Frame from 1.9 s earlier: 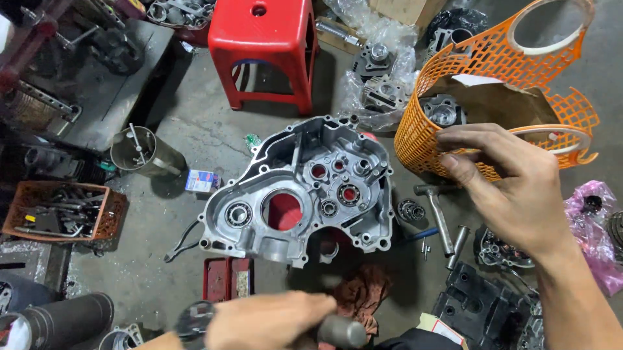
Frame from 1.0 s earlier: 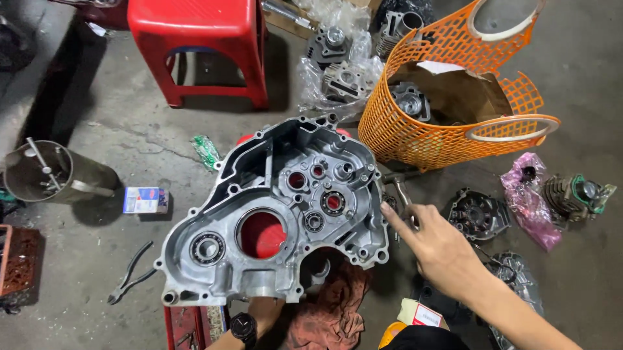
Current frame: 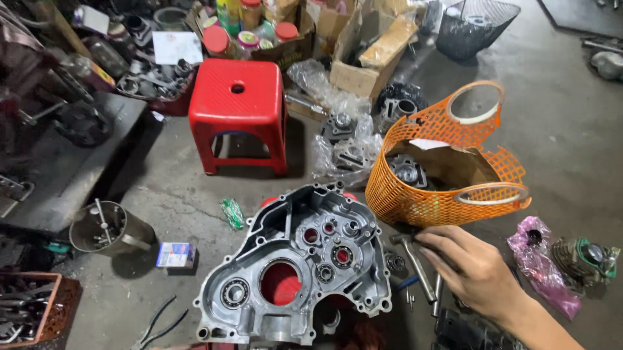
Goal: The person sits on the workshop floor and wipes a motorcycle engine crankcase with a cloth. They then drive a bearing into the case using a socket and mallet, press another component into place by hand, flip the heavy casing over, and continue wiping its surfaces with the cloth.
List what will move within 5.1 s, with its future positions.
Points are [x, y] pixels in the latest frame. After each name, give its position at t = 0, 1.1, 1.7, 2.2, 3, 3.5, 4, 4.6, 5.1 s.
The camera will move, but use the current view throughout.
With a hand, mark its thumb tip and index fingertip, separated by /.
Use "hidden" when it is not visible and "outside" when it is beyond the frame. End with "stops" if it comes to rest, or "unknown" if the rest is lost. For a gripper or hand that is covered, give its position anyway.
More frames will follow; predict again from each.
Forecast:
small silver screw: hidden hidden hidden hidden hidden [409, 252] [433, 261] [418, 269] [414, 267]
left hand: outside/[212, 343] [185, 331]/[187, 313] [193, 322]/[200, 308] [190, 318]/[200, 304] [171, 326]/[182, 308] [312, 241]/[321, 222] [324, 228]/[327, 227] [325, 227]/[326, 226] [333, 226]/[335, 226]
right hand: [425, 253]/[424, 236] [361, 254]/[361, 251] [355, 258]/[356, 256] [348, 232]/[337, 219] [348, 232]/[345, 219] [409, 264]/[410, 244] [434, 274]/[437, 256] [422, 283]/[423, 263] [417, 279]/[417, 261]

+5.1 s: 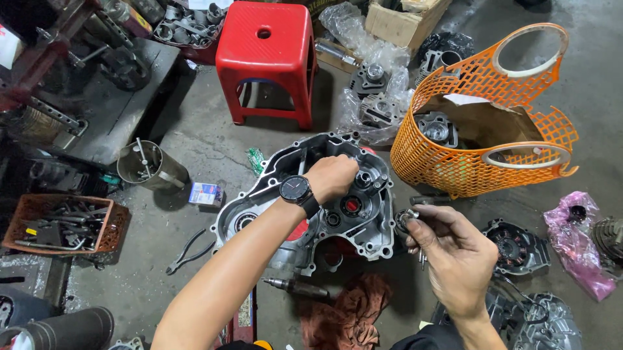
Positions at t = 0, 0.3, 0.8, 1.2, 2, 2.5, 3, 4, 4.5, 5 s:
small curved metal retainer plate: hidden hidden hidden [318, 188] [348, 207] [353, 204] [339, 201] [354, 213] hidden hidden
small silver screw: [413, 214] [412, 215] [408, 216] [385, 207] [369, 211] [377, 204] hidden hidden hidden hidden
left hand: [343, 178]/[345, 178] [344, 184]/[345, 183] [333, 191]/[330, 187] [312, 188]/[316, 188] [326, 213]/[332, 210] [347, 216]/[352, 205] [322, 187]/[331, 194] [355, 220]/[356, 215] [332, 219]/[333, 218] [333, 243]/[330, 242]
right hand: [414, 225]/[417, 209] [413, 226]/[416, 209] [409, 227]/[411, 211] [388, 219]/[390, 205] [373, 216]/[378, 207] [387, 207]/[382, 203] [371, 214]/[369, 202] [366, 211]/[362, 211] [382, 209]/[376, 198] [378, 214]/[376, 205]

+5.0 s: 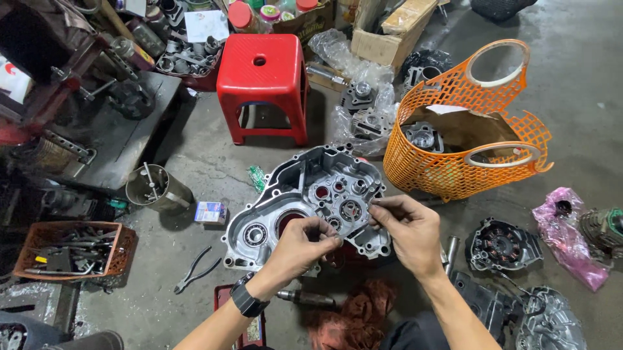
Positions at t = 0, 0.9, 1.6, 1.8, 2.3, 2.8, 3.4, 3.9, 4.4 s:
left hand: [337, 241]/[334, 241] [338, 244]/[335, 245] [340, 239]/[340, 241] [333, 236]/[335, 236] [236, 248]/[244, 242] outside/[118, 338] [190, 293]/[195, 285] [212, 276]/[219, 264] [212, 255]/[213, 246]
right hand: [376, 211]/[373, 203] [365, 218]/[365, 205] [368, 214]/[365, 210] [365, 213]/[364, 209] [273, 209]/[275, 204] outside/[152, 343] [222, 283]/[223, 278] [242, 288]/[243, 281] unknown

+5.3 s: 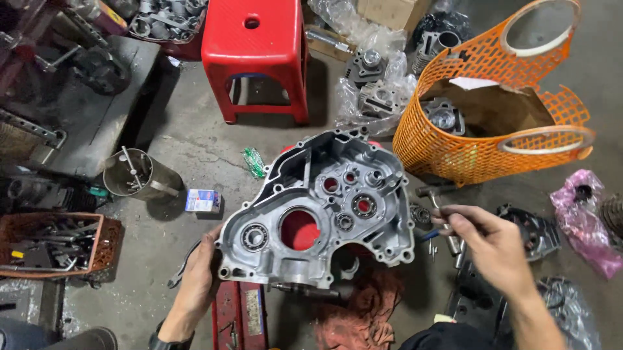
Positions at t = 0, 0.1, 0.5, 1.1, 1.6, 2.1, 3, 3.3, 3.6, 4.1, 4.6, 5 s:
orange-red cloth rag: [360, 311] [360, 311] [360, 311] [360, 311] [360, 311] [358, 317] [449, 309] [471, 296] [406, 318] [390, 314] [384, 313] [380, 303]
left hand: [204, 233]/[235, 222] [206, 235]/[234, 225] [216, 229]/[239, 225] [217, 202]/[239, 202] [216, 204]/[235, 202] [270, 319]/[274, 322] [331, 346]/[333, 341] [274, 322]/[279, 310] [275, 321]/[278, 311] [277, 327]/[279, 316] [276, 326]/[279, 315] [207, 264]/[206, 251]
right hand: [454, 219]/[443, 209] [446, 208]/[432, 197] [417, 201]/[403, 185] [420, 215]/[411, 195] [438, 222]/[427, 214] [373, 349]/[377, 343] outside outside/[447, 342] [398, 314]/[395, 296] [400, 299]/[395, 285] [387, 303]/[387, 289] [423, 276]/[429, 242]

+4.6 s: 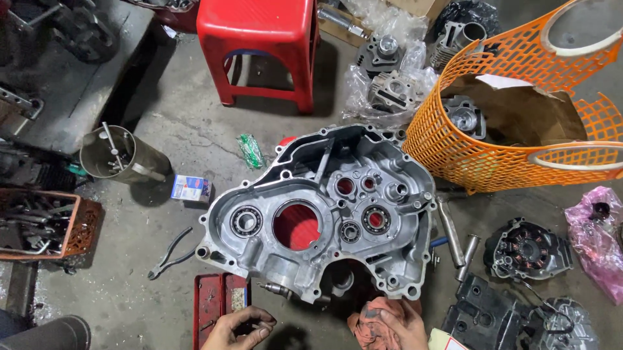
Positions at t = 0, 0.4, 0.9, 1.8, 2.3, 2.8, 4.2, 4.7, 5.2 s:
silver engine crankcase half: [319, 212] [319, 212] [323, 207] [364, 223] [482, 129] [490, 212] outside outside outside
left hand: [266, 332]/[271, 319] [196, 263]/[196, 246] [188, 202]/[228, 172] [99, 121]/[218, 101] unknown
right hand: [385, 313]/[385, 298] [427, 290]/[436, 254] [415, 243]/[421, 192] [478, 216]/[469, 180] [566, 253]/[510, 217] [588, 331]/[502, 331] unknown

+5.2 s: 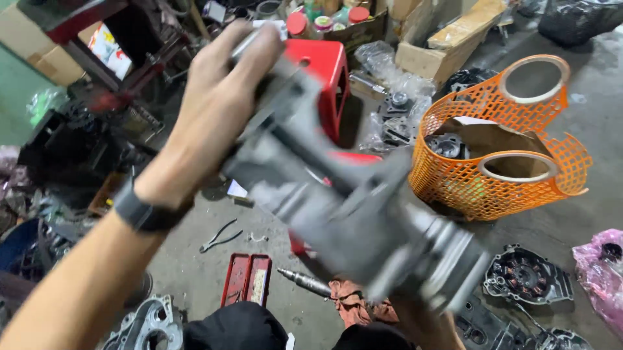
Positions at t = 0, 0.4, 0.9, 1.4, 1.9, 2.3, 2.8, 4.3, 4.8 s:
silver engine crankcase half: [346, 194] [293, 217] [292, 228] [292, 241] [296, 237] [297, 235] [299, 237] [330, 202] [327, 210]
left hand: [279, 48]/[291, 46] [128, 177]/[166, 118] [93, 213]/[141, 189] [81, 229]/[134, 209] [84, 229]/[134, 208] [90, 228]/[138, 213] [98, 225]/[145, 208] [222, 120]/[262, 112] [219, 132]/[262, 124]

